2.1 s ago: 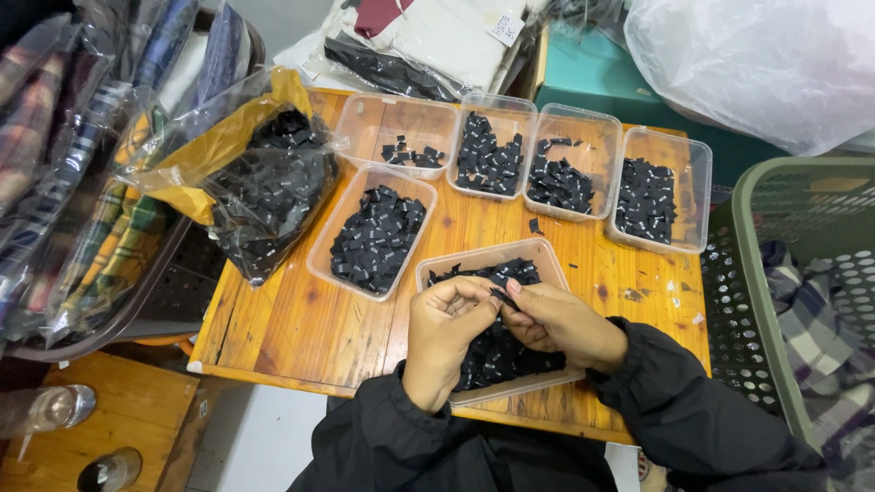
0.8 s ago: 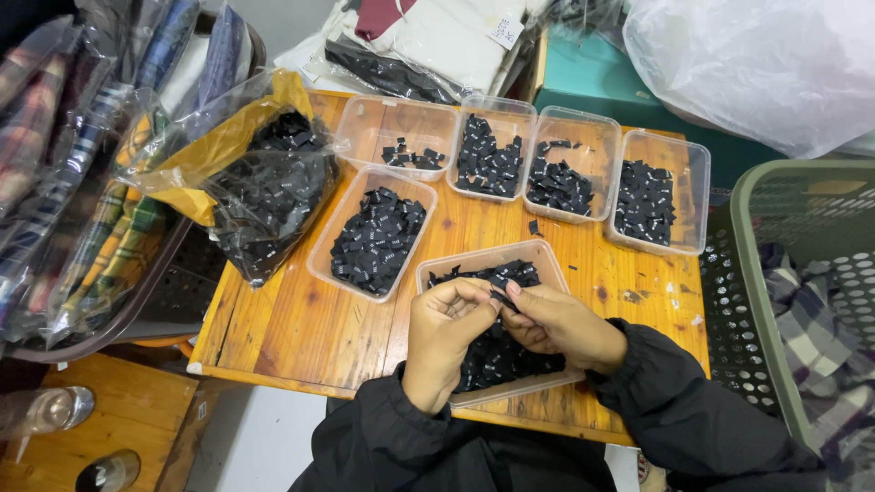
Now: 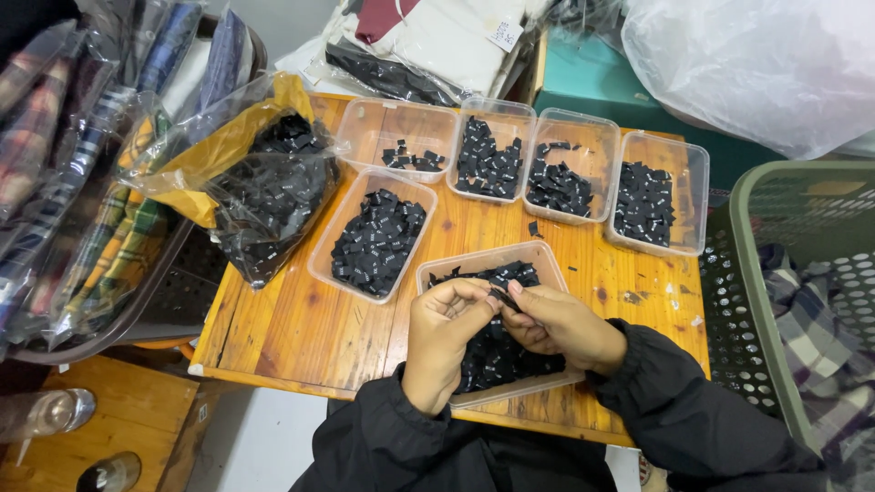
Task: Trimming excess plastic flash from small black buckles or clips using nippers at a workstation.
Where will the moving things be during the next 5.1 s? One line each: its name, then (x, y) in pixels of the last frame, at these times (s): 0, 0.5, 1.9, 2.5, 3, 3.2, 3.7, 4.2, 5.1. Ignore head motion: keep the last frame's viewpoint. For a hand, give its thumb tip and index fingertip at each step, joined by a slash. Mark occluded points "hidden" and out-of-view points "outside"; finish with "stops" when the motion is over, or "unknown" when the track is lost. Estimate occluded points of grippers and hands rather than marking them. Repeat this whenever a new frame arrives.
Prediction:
black thread snips: (511, 303) (512, 303) (511, 304) (511, 305) (511, 305) (533, 300) (548, 275) (554, 272) (546, 173)
small black tag: (494, 292) (493, 293) (494, 294) (493, 294) (493, 294) (498, 287) (503, 292) (515, 297) (519, 167)
left hand: (499, 298)/(492, 303) (499, 299)/(492, 301) (499, 299)/(492, 303) (500, 299)/(492, 304) (502, 299)/(494, 300) (497, 293)/(499, 291) (502, 297)/(506, 291) (516, 310)/(515, 306) (485, 294)/(500, 260)
right hand: (507, 277)/(528, 322) (507, 278)/(528, 323) (506, 277)/(528, 324) (503, 277)/(528, 323) (505, 276)/(528, 323) (523, 264)/(523, 317) (512, 288)/(509, 282) (519, 284)/(517, 289) (515, 170)/(513, 166)

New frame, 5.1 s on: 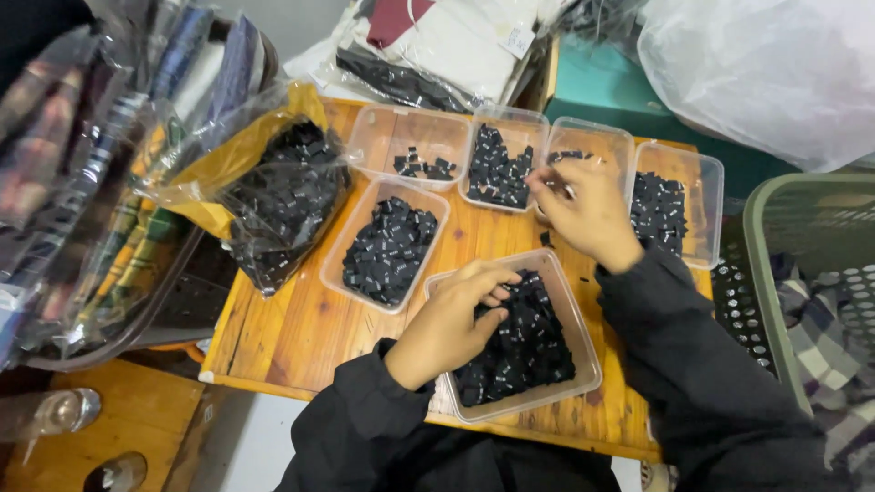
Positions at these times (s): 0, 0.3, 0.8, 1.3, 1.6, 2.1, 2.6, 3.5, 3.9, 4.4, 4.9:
black thread snips: (563, 189) (582, 290) (568, 281) (556, 292) (555, 293) (558, 284) (557, 295) (549, 303) (554, 294) (562, 291) (533, 310)
small black tag: hidden hidden (519, 324) (508, 304) (510, 304) (518, 308) (515, 307) (511, 303) (514, 300) (516, 285) (509, 294)
left hand: (502, 312)/(518, 277) (518, 354)/(517, 327) (512, 331)/(524, 325) (504, 311)/(507, 319) (505, 310)/(494, 331) (502, 340)/(508, 334) (507, 314)/(512, 304) (508, 313)/(513, 289) (517, 313)/(515, 304) (511, 290)/(511, 282) (506, 296)/(505, 289)
right hand: (532, 184)/(530, 181) (534, 290)/(525, 280) (544, 280)/(530, 280) (519, 309)/(520, 297) (518, 313)/(516, 298) (529, 295)/(523, 298) (520, 300)/(516, 299) (516, 311)/(514, 310) (519, 292)/(515, 293) (569, 267)/(530, 293) (536, 287)/(524, 330)

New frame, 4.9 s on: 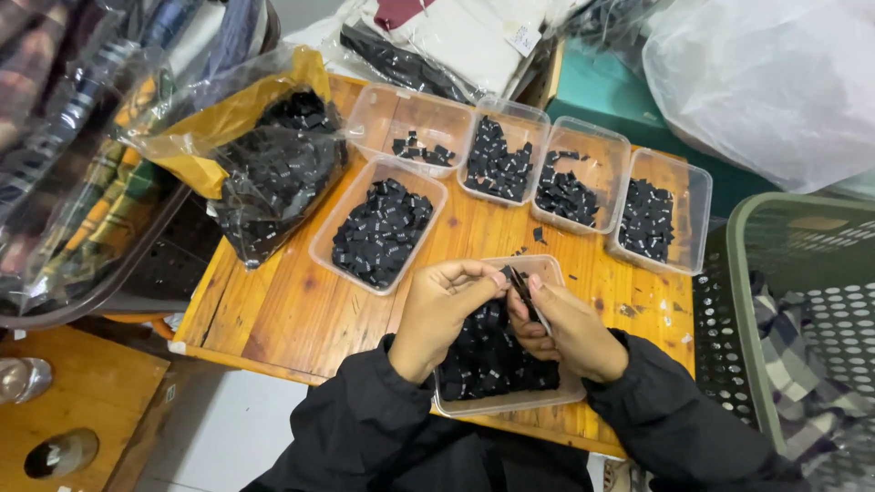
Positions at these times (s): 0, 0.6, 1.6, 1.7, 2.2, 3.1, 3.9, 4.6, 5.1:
black thread snips: (526, 297) (521, 294) (521, 294) (521, 294) (522, 295) (555, 272) (551, 270) stops
right hand: (532, 274)/(516, 317) (524, 274)/(524, 318) (527, 271)/(526, 317) (526, 270)/(527, 317) (527, 271)/(526, 317) (521, 283)/(520, 279) (524, 280)/(521, 283) (513, 290)/(512, 284) (520, 281)/(516, 284)

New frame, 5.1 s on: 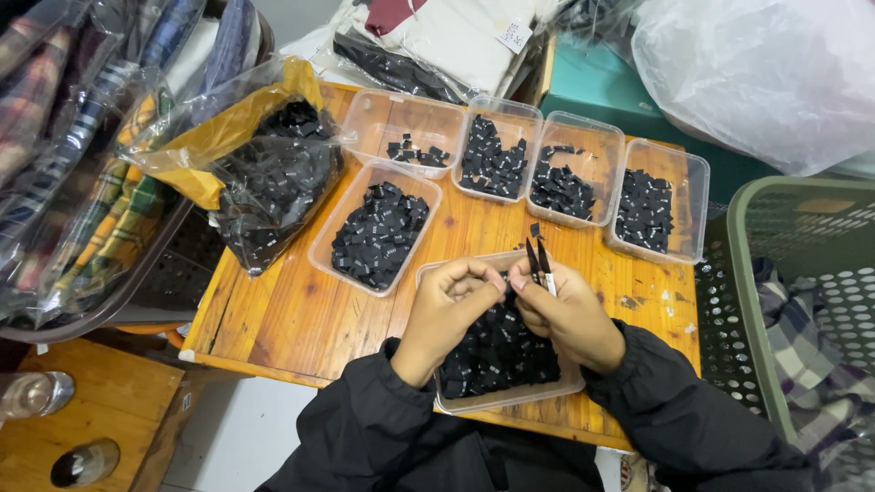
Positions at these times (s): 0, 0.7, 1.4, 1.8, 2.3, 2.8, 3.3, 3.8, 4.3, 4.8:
black thread snips: (541, 269) (518, 288) (515, 285) (514, 286) (515, 287) (515, 287) (528, 287) (570, 269) (617, 206) (555, 274)
small black tag: (505, 277) (493, 271) (498, 272) (498, 273) (499, 272) (498, 275) (499, 268) (515, 277) (593, 191) hidden
left hand: (505, 282)/(504, 274) (488, 265)/(490, 258) (494, 266)/(496, 260) (494, 267)/(496, 260) (495, 269)/(497, 263) (498, 271)/(498, 264) (493, 267)/(498, 262) (514, 280)/(514, 272) (507, 339)/(496, 316) (497, 291)/(507, 288)
right hand: (513, 277)/(510, 280) (524, 268)/(507, 308) (519, 264)/(517, 305) (520, 265)/(519, 307) (520, 263)/(518, 307) (519, 264)/(521, 309) (537, 257)/(518, 303) (529, 273)/(529, 262) (593, 191)/(591, 188) (522, 281)/(510, 275)

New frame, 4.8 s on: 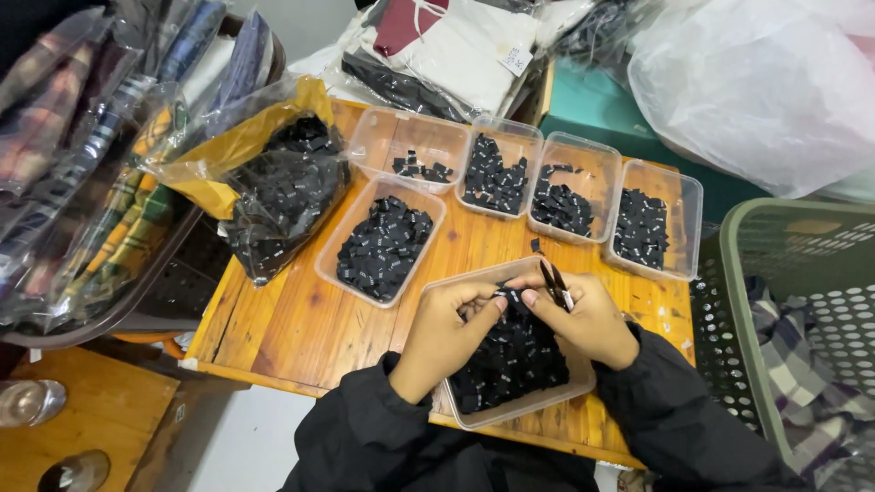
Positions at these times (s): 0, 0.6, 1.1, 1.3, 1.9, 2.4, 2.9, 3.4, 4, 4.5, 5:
black thread snips: (556, 287) (556, 279) (558, 275) (556, 275) (548, 288) (551, 285) (550, 290) (549, 289) (541, 290) (520, 305) (520, 305)
left hand: (501, 303)/(510, 300) (494, 299)/(502, 303) (489, 295)/(491, 313) (487, 296)/(490, 314) (529, 333)/(507, 291) (494, 296)/(505, 297) (498, 301)/(509, 305) (510, 305)/(514, 305) (502, 286)/(505, 282) (504, 295)/(506, 290) (507, 297)/(508, 292)
right hand: (525, 293)/(513, 287) (519, 287)/(520, 282) (530, 283)/(524, 282) (531, 280)/(522, 283) (519, 287)/(515, 298) (520, 281)/(515, 297) (513, 301)/(508, 290) (512, 295)/(507, 295) (553, 279)/(533, 323) (522, 287)/(524, 333) (523, 286)/(530, 331)

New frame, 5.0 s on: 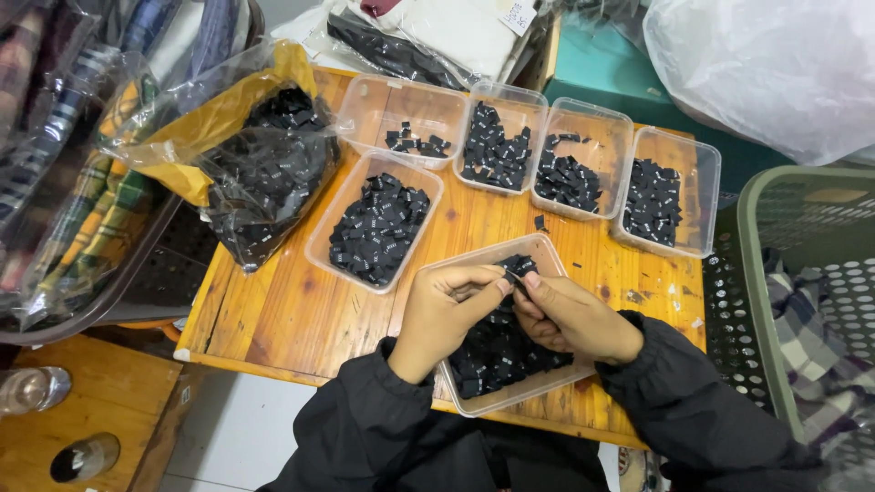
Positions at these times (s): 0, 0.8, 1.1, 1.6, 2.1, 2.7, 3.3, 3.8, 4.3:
black thread snips: (524, 290) (527, 285) (547, 277) (549, 292) (524, 292) (524, 295) (524, 295) (545, 281) (557, 261)
left hand: (510, 283)/(512, 278) (514, 286)/(516, 277) (519, 284)/(523, 273) (525, 284)/(527, 290) (515, 288)/(518, 293) (518, 292)/(521, 293) (516, 292)/(520, 292) (520, 290)/(522, 277) (511, 285)/(508, 277)
right hand: (527, 270)/(535, 318) (529, 266)/(541, 315) (508, 305)/(508, 286) (546, 260)/(515, 300) (527, 272)/(528, 326) (525, 272)/(534, 325) (522, 269)/(535, 322) (507, 303)/(509, 297) (530, 279)/(528, 275)

